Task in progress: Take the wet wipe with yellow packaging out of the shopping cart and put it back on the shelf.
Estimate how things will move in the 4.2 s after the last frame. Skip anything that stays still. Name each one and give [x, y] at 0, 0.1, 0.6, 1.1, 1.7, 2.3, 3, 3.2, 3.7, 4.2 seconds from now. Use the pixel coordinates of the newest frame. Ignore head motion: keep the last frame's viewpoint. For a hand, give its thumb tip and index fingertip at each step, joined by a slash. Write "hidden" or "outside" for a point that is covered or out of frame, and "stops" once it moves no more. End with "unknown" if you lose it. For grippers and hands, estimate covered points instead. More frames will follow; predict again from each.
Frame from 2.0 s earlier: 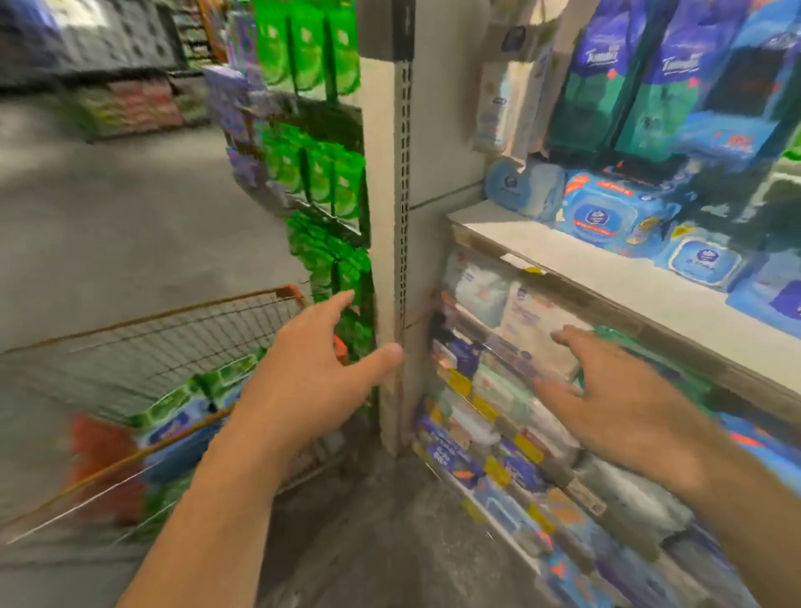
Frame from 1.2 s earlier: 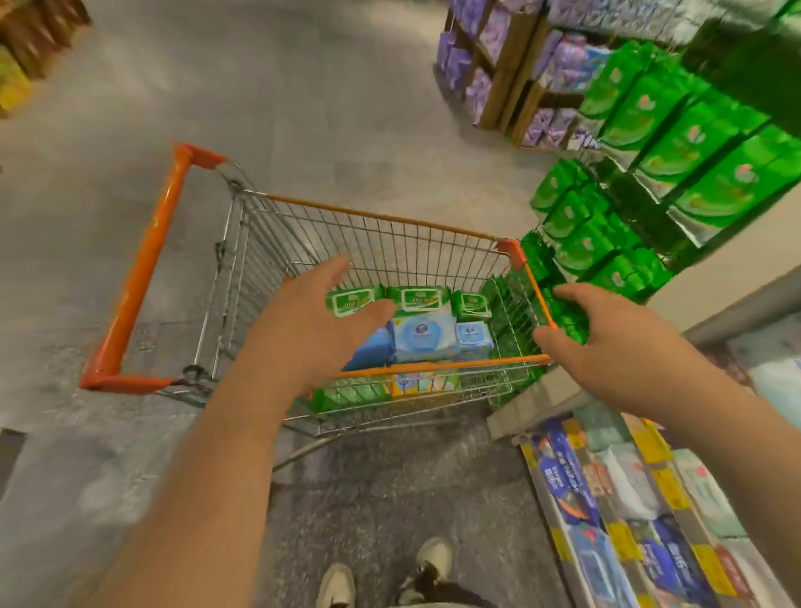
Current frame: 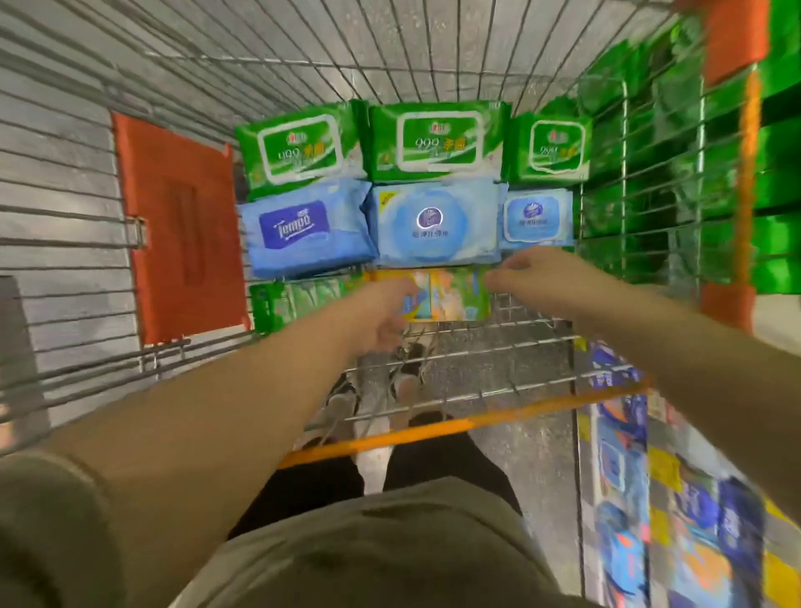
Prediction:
yellow Vinda wet wipe pack: [432, 295] [432, 295] [429, 294] [428, 295] [418, 295] [350, 194] hidden hidden hidden hidden
left hand: [416, 292]/[408, 307] [419, 296]/[411, 309] [427, 274]/[417, 293] [419, 275]/[431, 283] [414, 264]/[448, 280] [419, 144]/[447, 159] unknown
right hand: [480, 277]/[498, 285] [464, 284]/[484, 290] [446, 284]/[453, 271] [434, 290]/[449, 280] [425, 290]/[433, 288] [379, 231]/[422, 245] unknown

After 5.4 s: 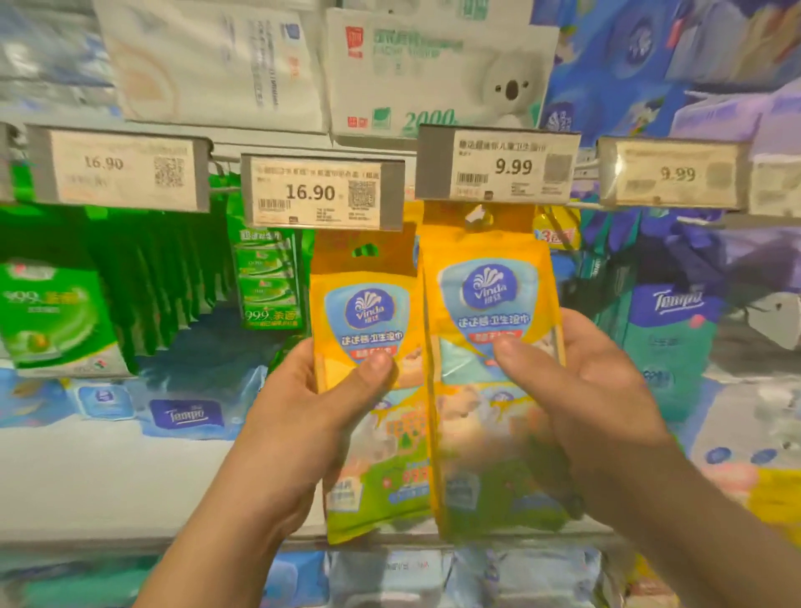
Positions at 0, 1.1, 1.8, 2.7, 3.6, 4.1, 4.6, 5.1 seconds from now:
yellow Vinda wet wipe pack: [498, 364] [436, 268] [433, 274] hidden hidden hidden hidden hidden
yellow Vinda wet wipe pack: [374, 376] [352, 355] [350, 359] [468, 361] [458, 338] [444, 304] [436, 294] [429, 296]
left hand: [406, 365]/[381, 344] [362, 350]/[352, 328] [363, 356]/[350, 331] [453, 359]/[452, 326] [445, 407]/[432, 382] [429, 350]/[439, 352] [427, 345]/[412, 351] [442, 411]/[429, 403]
right hand: [493, 350]/[486, 324] [433, 267]/[440, 286] [419, 327]/[433, 323] [486, 407]/[475, 366] [468, 399]/[462, 380] [454, 348]/[448, 357] [449, 340]/[446, 345] [470, 409]/[475, 415]

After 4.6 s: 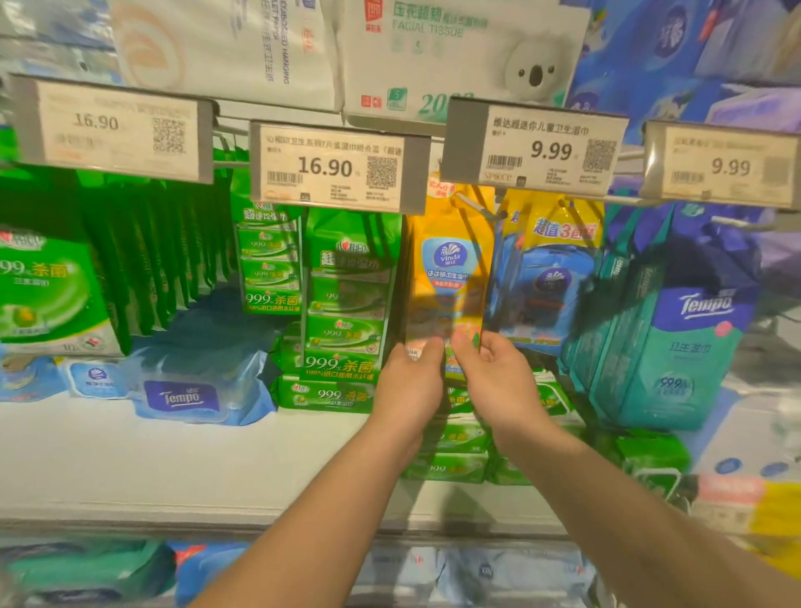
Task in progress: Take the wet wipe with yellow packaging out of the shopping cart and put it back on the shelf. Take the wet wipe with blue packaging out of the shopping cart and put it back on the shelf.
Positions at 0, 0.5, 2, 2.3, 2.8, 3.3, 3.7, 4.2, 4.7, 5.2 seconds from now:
left hand: [435, 336]/[417, 341] [450, 405]/[434, 396] unknown
right hand: [457, 332]/[453, 337] [478, 405]/[482, 411] unknown

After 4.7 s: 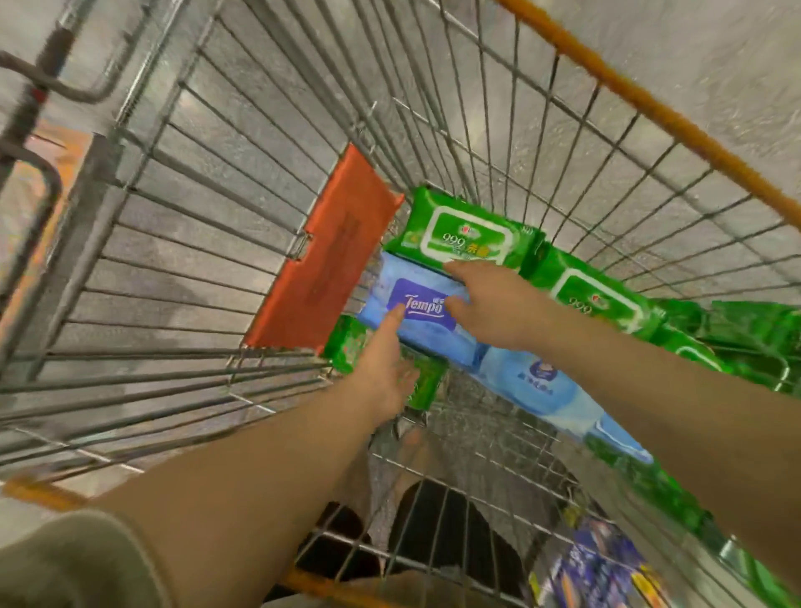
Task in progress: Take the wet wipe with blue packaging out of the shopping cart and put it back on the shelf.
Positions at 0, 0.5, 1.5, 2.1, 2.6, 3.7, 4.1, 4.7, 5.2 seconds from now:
blue Tempo wet wipe pack: [425, 310] [423, 314] [421, 324] [413, 321] [418, 312] hidden hidden hidden hidden
left hand: [408, 312]/[420, 323] [404, 284]/[429, 300] [372, 290]/[423, 298] [351, 283]/[407, 296] [345, 260]/[415, 264] unknown
right hand: [451, 301]/[456, 282] [415, 313]/[431, 318] [399, 324]/[407, 311] [389, 279]/[390, 315] [388, 316]/[396, 301] unknown

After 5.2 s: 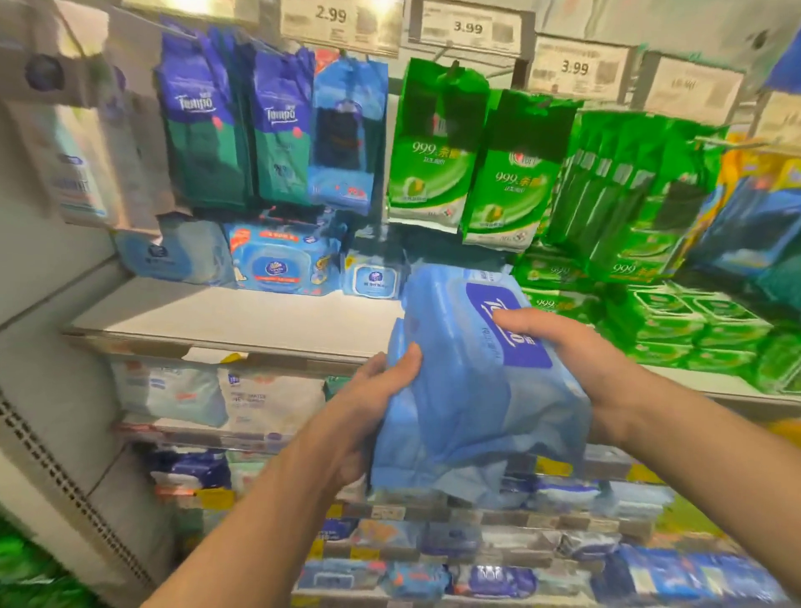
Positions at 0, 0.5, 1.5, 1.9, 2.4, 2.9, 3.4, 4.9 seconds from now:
blue Tempo wet wipe pack: [496, 361] [503, 331] [471, 305] [465, 303] [489, 300] stops
blue Tempo wet wipe pack: [413, 445] [399, 362] [390, 306] [394, 307] [384, 303] [388, 291] [416, 285] [461, 271]
left hand: [432, 345]/[429, 357] [402, 344]/[386, 327] [368, 290]/[389, 286] [375, 294]/[392, 286] [338, 281]/[376, 272] [332, 292]/[359, 287] [396, 295]/[361, 268] [394, 238]/[427, 235]
right hand: [486, 322]/[486, 339] [511, 288]/[502, 301] [460, 336]/[447, 270] [451, 333]/[445, 270] [453, 336]/[457, 300] [401, 306]/[392, 299] [452, 278]/[430, 298] [525, 252]/[507, 258]

